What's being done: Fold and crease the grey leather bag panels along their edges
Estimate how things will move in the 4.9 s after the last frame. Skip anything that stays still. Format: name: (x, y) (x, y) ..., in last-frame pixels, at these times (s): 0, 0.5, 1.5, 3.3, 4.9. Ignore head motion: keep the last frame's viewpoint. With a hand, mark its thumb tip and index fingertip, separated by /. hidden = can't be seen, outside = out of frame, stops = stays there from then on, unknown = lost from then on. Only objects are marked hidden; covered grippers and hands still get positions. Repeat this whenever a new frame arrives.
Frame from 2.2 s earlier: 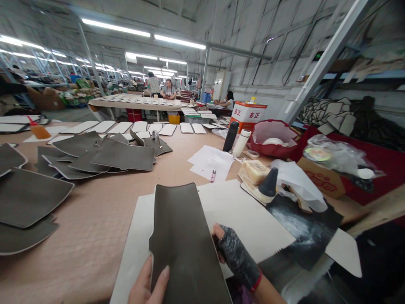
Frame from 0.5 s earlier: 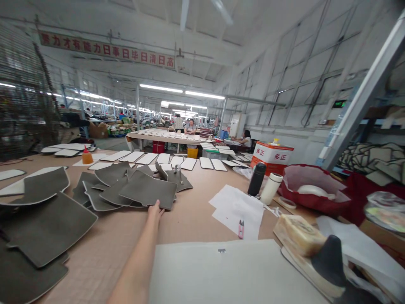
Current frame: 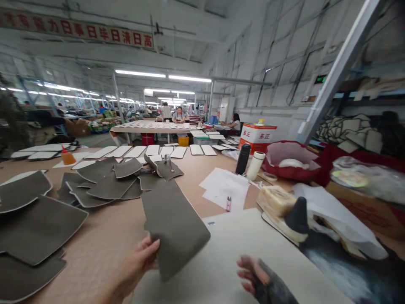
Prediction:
grey leather bag panel: (173, 226) (218, 290) (209, 286) outside outside
left hand: (163, 239)/(168, 239) outside (209, 271)/(207, 284) (191, 257)/(192, 265) (194, 284)/(199, 285)
right hand: (248, 252)/(239, 256) (224, 259)/(220, 269) (216, 282)/(215, 279) outside/(204, 271) unknown

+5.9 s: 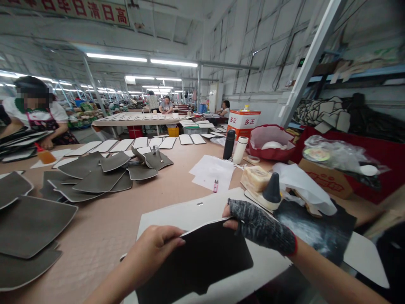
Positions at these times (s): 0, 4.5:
grey leather bag panel: (199, 262) (17, 229)
right hand: (226, 222)/(226, 221) (214, 239)/(203, 232)

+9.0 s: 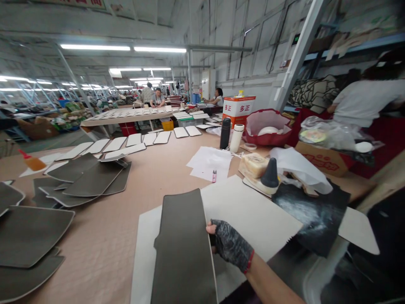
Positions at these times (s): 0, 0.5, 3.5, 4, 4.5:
grey leather bag panel: (184, 249) (183, 254) (196, 257) (185, 222) (204, 239)
left hand: (161, 234)/(161, 231) (160, 279)/(157, 293) (178, 230)/(178, 238) (184, 219)/(187, 227) (158, 231)/(166, 219)
right hand: (207, 229)/(203, 232) (205, 229)/(199, 235) (215, 244)/(214, 242) unknown

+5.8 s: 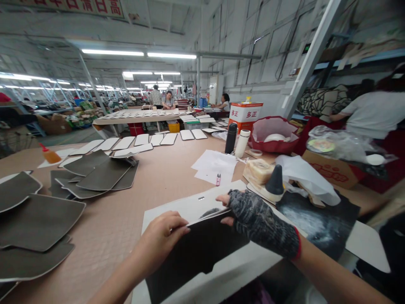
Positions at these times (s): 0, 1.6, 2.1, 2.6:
grey leather bag panel: (196, 252) (33, 231) stops
stack of grey leather panels: (100, 175) (100, 175) (100, 175) (99, 183)
left hand: (188, 228)/(190, 234) (186, 234)/(188, 232) (137, 195)/(137, 194) (89, 195)/(88, 195)

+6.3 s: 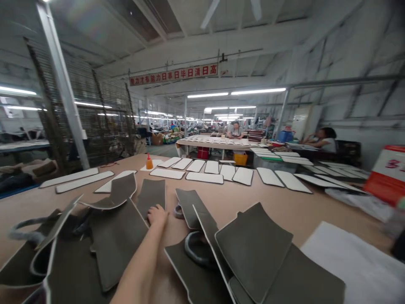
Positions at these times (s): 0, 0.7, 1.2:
grey leather bag panel: (152, 198) (229, 181) hidden
left hand: (170, 209)/(166, 205) (197, 221)/(191, 194) unknown

